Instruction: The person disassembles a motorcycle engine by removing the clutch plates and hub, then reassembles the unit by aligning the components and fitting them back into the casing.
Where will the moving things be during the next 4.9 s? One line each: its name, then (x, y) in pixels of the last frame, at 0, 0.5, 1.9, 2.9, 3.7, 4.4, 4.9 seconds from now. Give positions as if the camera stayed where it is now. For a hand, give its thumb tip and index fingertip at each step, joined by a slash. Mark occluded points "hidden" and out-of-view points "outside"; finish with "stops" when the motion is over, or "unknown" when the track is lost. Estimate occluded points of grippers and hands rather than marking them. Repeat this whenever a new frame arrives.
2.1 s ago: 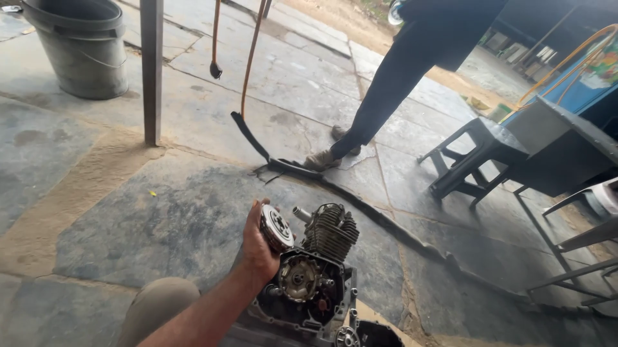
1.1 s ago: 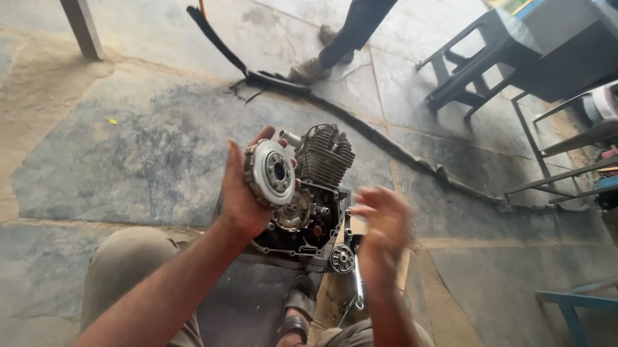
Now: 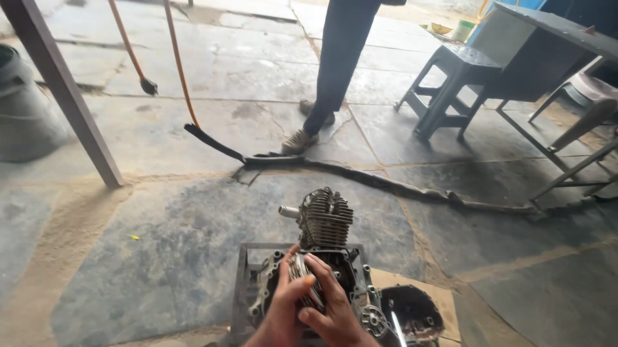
round clutch plate and hub assembly: (306, 281) (303, 278) (313, 288) (332, 270) (334, 263) (341, 263) (346, 257)
left hand: (302, 276)/(297, 249) (287, 271)/(293, 247) (314, 290)/(305, 263) (314, 280)/(313, 249) (315, 267)/(315, 258) (324, 264)/(322, 251) (326, 295)/(351, 260)
right hand: (301, 314)/(306, 258) (318, 298)/(325, 248) (308, 291)/(314, 265) (315, 301)/(352, 240) (324, 275)/(342, 235) (326, 285)/(343, 232) (346, 266)/(341, 240)

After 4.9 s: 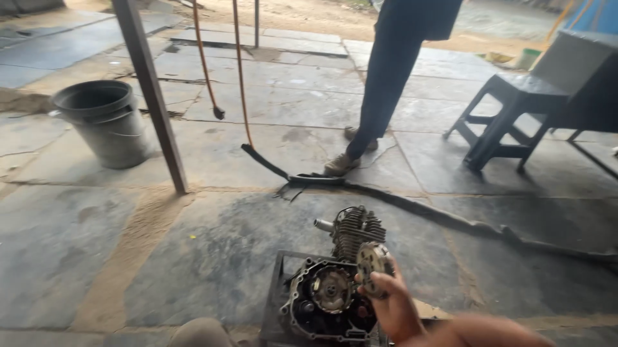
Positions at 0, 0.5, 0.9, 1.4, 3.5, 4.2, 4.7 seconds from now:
round clutch plate and hub assembly: (374, 269) (397, 268) (418, 250) (431, 238) (322, 310) (324, 312) (344, 291)
left hand: (345, 297)/(372, 267) (378, 277)/(384, 256) (425, 256)/(397, 256) (463, 260)/(441, 248) (306, 303)/(325, 293) (310, 285)/(325, 274) (336, 299)/(335, 273)
right hand: (372, 276)/(371, 253) (402, 273)/(395, 247) (424, 255)/(414, 231) (440, 244)/(429, 220) (327, 323)/(327, 316) (321, 330)/(321, 320) (363, 296)/(339, 286)

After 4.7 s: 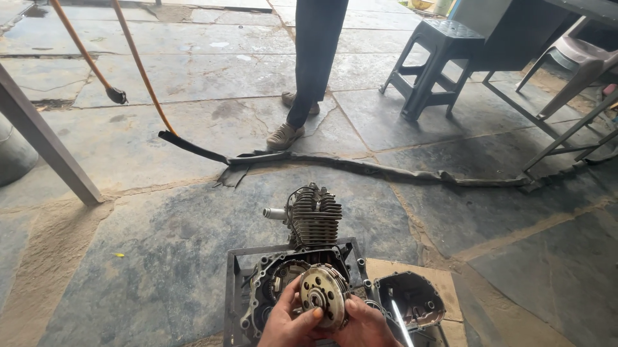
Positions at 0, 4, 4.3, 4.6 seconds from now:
right hand: (348, 302)/(317, 291) (313, 303)/(316, 279) (314, 314)/(335, 266) (327, 319)/(346, 260)

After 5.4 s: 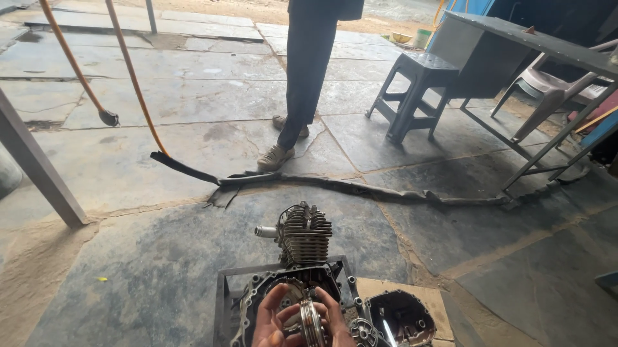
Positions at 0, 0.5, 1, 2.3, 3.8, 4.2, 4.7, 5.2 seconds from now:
round clutch plate and hub assembly: (311, 324) (317, 315) (348, 301) (353, 306) (314, 321) (310, 323) (296, 335) (307, 340)
left hand: (284, 325)/(282, 286) (276, 317)/(280, 283) (291, 321)/(283, 297) (220, 307)/(257, 282) (291, 337)/(285, 285) (265, 315)/(273, 278) (241, 308)/(270, 286) (282, 322)/(292, 298)
right hand: (314, 322)/(323, 286) (315, 341)/(329, 277) (354, 302)/(356, 269) (393, 296)/(341, 285) (308, 345)/(318, 288) outside/(316, 287) (323, 331)/(301, 316) (314, 345)/(304, 321)

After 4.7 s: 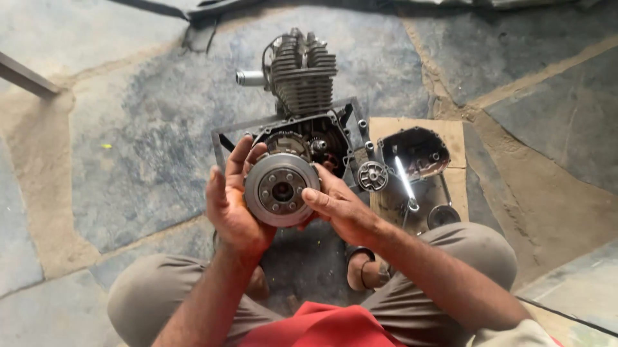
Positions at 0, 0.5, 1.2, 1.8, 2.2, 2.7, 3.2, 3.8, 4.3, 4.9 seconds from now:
round clutch plate and hub assembly: (282, 190) (296, 196) (325, 169) (286, 196) (235, 180) (209, 174) (270, 194) (319, 230) (321, 231) outside
left hand: (207, 171)/(244, 141) (260, 182)/(274, 152) (248, 162)/(268, 146) (275, 176)/(288, 170) (211, 179)/(225, 166) (180, 175)/(192, 157) (234, 193)/(253, 179) (287, 211)/(304, 207) (284, 216)/(305, 205) (261, 239)/(284, 212)
right hand: (309, 187)/(290, 168) (302, 199)/(294, 173) (327, 162)/(315, 158) (292, 186)/(295, 168) (347, 151)/(347, 134) (363, 142)/(362, 125) (296, 234)/(311, 162) (312, 262)/(302, 211) (313, 261)/(303, 213) (525, 175)/(584, 158)

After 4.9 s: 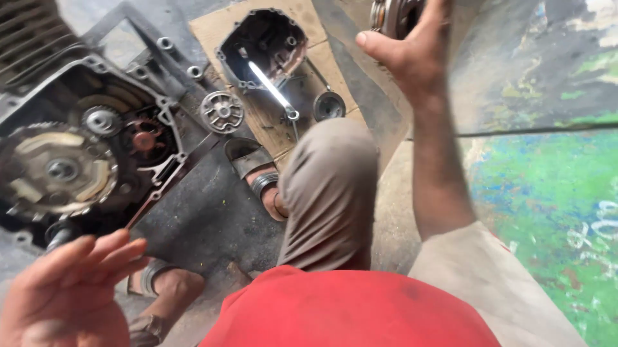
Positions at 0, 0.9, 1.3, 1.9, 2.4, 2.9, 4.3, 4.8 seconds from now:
round clutch plate and hub assembly: (396, 15) (331, 116) (311, 124) stops
toothed clutch basket: (58, 171) (58, 171) (58, 171) (58, 171) (55, 183) (56, 188) (53, 185) (47, 188)
left hand: (32, 321)/(79, 252) (20, 340)/(42, 295) outside (20, 204)/outside (11, 209)/outside (17, 203)/(10, 206) (16, 205)/outside (39, 206)/(1, 192)
right hand: (347, 45)/outside (315, 116)/(345, 89) (360, 51)/(378, 44) (111, 132)/(102, 120) (119, 166)/(117, 155) (107, 172)/(117, 162) (108, 165)/(141, 179) (94, 170)/(122, 183)

